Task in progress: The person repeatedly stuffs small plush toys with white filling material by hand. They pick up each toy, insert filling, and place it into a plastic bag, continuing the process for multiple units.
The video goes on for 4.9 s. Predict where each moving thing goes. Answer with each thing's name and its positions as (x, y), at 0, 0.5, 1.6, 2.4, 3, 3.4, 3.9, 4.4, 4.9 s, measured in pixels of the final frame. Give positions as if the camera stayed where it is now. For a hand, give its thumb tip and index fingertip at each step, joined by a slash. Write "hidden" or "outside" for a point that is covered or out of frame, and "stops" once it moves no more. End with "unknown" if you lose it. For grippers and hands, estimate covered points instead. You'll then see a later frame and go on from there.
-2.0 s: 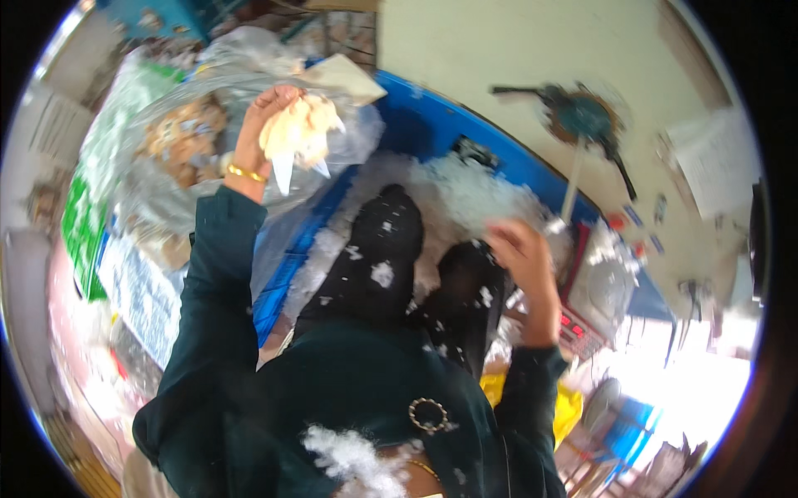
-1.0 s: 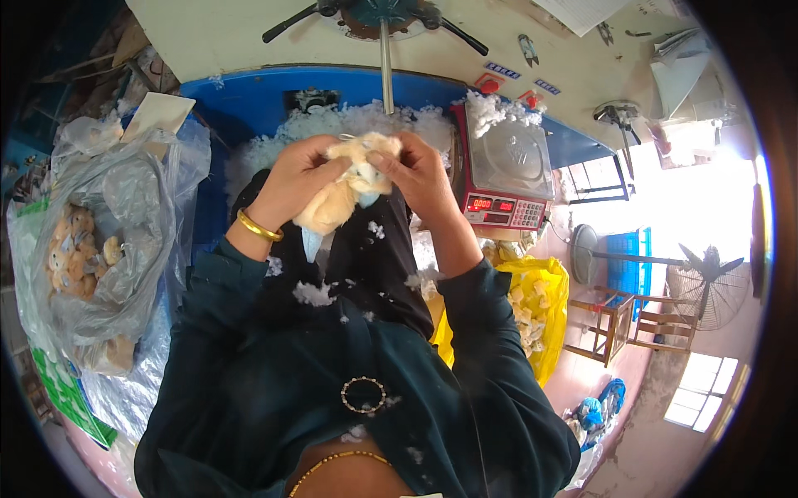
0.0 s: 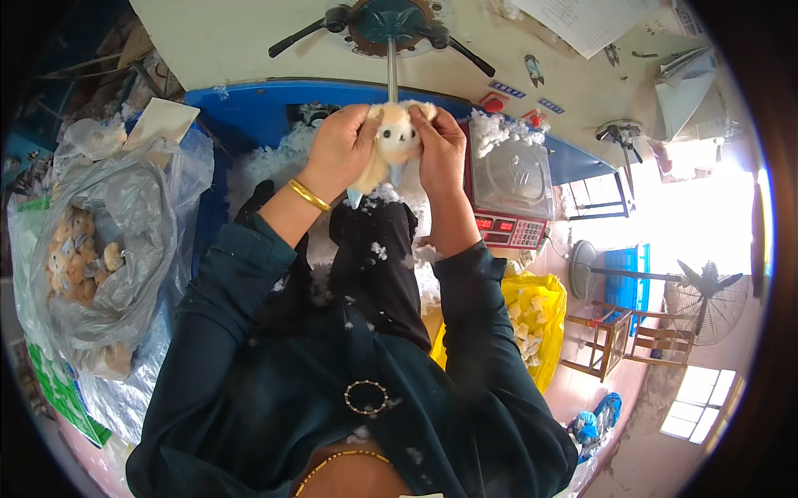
cream plush toy with blue tip: (397, 134) (405, 148) (379, 153) (520, 171) (519, 185) hidden hidden hidden hidden
cream plush toy with blue tip: (368, 174) (376, 192) (354, 189) (310, 233) (298, 233) (334, 224) (379, 206) (368, 194) (389, 104)
cream plush toy with blue tip: hidden hidden hidden hidden hidden (352, 244) (336, 260) (340, 238) (363, 140)
left hand: (374, 119)/(374, 117) (383, 137)/(377, 140) (358, 142)/(355, 138) (315, 186)/(313, 194) (298, 182)/(307, 192) (341, 178)/(350, 192) (331, 191)/(342, 220) (354, 185)/(362, 186) (369, 79)/(366, 104)
right hand: (412, 110)/(412, 112) (422, 114)/(425, 117) (415, 124)/(420, 128) (447, 109)/(466, 116) (509, 169)/(534, 157) (524, 229)/(531, 222) (383, 189)/(382, 188) (392, 180)/(394, 175) (406, 79)/(406, 93)

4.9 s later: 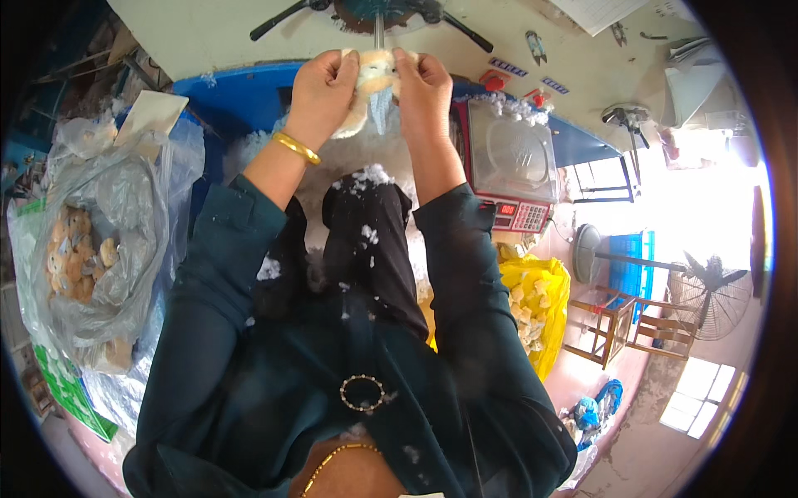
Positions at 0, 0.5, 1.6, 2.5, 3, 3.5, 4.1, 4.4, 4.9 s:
cream plush toy with blue tip: (378, 81) (374, 103) (386, 123) hidden hidden hidden hidden hidden hidden
cream plush toy with blue tip: (352, 120) (346, 135) hidden (350, 196) (362, 182) (373, 92) (380, 108) (370, 122) (385, 127)
left hand: (356, 56)/(354, 82) (352, 80)/(349, 103) (361, 101)/(346, 117) (342, 116)/(360, 144) (353, 163)/(351, 162) (362, 68)/(365, 79) (366, 82)/(366, 89) (355, 90)/(353, 92) (359, 101)/(358, 100)
right hand: (396, 54)/(397, 69) (397, 71)/(397, 81) (410, 99)/(418, 102) (404, 233)/(403, 189) (362, 184)/(373, 163) (386, 72)/(387, 83) (400, 79)/(406, 92) (390, 95)/(397, 97) (410, 96)/(419, 97)

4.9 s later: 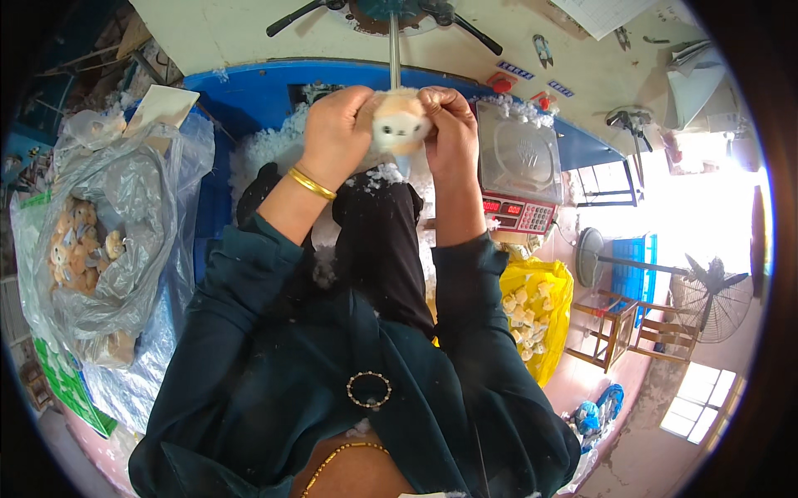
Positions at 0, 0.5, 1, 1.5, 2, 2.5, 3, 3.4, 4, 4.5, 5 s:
cream plush toy with blue tip: (399, 124) (435, 129) hidden hidden hidden hidden hidden hidden hidden hidden hidden
cream plush toy with blue tip: hidden hidden hidden hidden (272, 166) (347, 147) (377, 161) (395, 94) (387, 86) (380, 109) (391, 121)
cream plush toy with blue tip: hidden hidden hidden (93, 239) (254, 199) (320, 200) (341, 184) (363, 109) (352, 106) (349, 124) (359, 143)
left hand: (375, 98)/(374, 97) (405, 128)/(403, 115) (131, 197)/(111, 209) (100, 242)/(84, 241) (248, 160)/(264, 155) (329, 156)/(334, 151) (354, 148)/(350, 137) (378, 70)/(375, 67) (368, 67)/(371, 68) (347, 87)/(355, 75) (359, 106)/(360, 94)
right hand: (424, 95)/(432, 96) (459, 109)/(460, 104) (525, 245)/(535, 247) (437, 192)/(437, 183) (268, 172)/(275, 159) (349, 186)/(341, 174) (397, 140)/(398, 144) (408, 56)/(398, 64) (410, 60)/(405, 67) (406, 88)/(412, 94) (416, 95)/(421, 97)

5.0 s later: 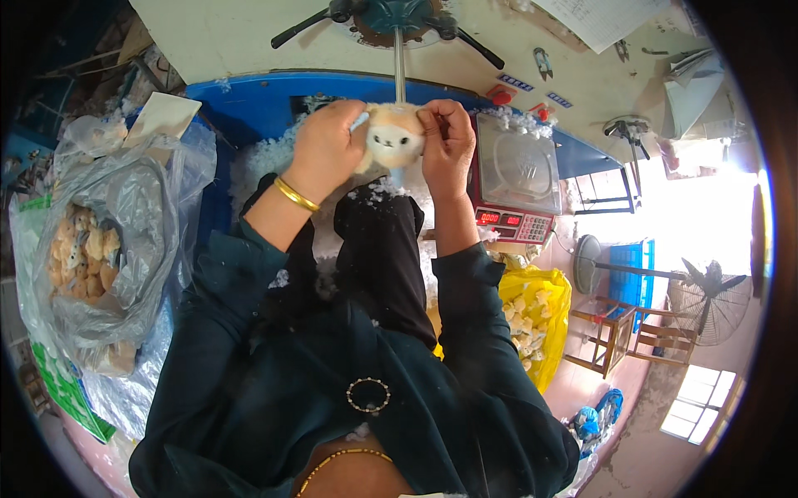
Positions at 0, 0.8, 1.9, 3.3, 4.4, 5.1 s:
cream plush toy with blue tip: (363, 158) (357, 173) (375, 189) (398, 126) (402, 138) (507, 255)
left hand: (363, 122)/(365, 110) (359, 136)/(358, 124) (376, 200)/(360, 164) (387, 96)/(388, 106) (390, 123)/(380, 121) (119, 202)/(110, 201)
right hand: (420, 111)/(425, 113) (416, 123)/(424, 122) (386, 186)/(402, 178) (421, 94)/(416, 104) (430, 112)/(434, 110) (523, 251)/(528, 247)

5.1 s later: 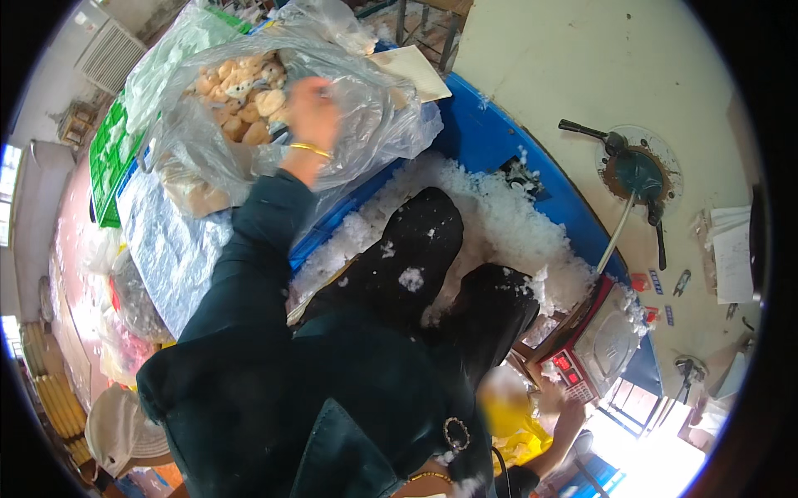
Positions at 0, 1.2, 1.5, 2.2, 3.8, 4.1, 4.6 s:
cream plush toy with blue tip: hidden (525, 246) (551, 284) (597, 230) (586, 271) (579, 273) hidden
cream plush toy with blue tip: hidden hidden (531, 268) hidden hidden hidden (555, 281)
left hand: (332, 96)/(326, 87) (518, 238)/(522, 225) (549, 262)/(545, 261) (597, 214)/(592, 210) (582, 245)/(582, 243) (575, 249)/(574, 247) (551, 290)/(574, 267)
right hand: (561, 404)/(566, 404) (532, 253)/(536, 250) (572, 276)/(570, 274) (617, 228)/(610, 235) (608, 269)/(611, 275) (597, 277)/(601, 283) (546, 372)/(556, 365)

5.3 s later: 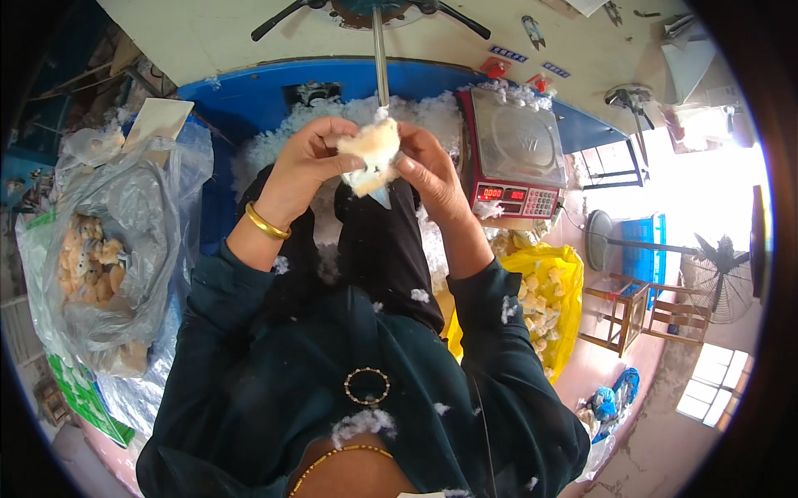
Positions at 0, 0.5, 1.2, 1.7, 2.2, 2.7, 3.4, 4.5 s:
cream plush toy with blue tip: (372, 157) (380, 82) (388, 100) (388, 111) (392, 114) (401, 132) hidden hidden
bunch of cream plush toys: hidden hidden hidden hidden hidden hidden (121, 248) (330, 185)
left hand: (356, 163)/(358, 130) (370, 66)/(375, 68) (372, 80)/(374, 89) (367, 89)/(365, 88) (369, 95)/(366, 93) (370, 117)/(365, 116) (127, 254)/(117, 252) (346, 174)/(335, 153)
right hand: (391, 159)/(382, 139) (397, 64)/(397, 74) (410, 76)/(408, 82) (413, 89)/(413, 91) (415, 92)/(420, 90) (438, 119)/(440, 106) (486, 211)/(488, 203) (368, 160)/(368, 148)

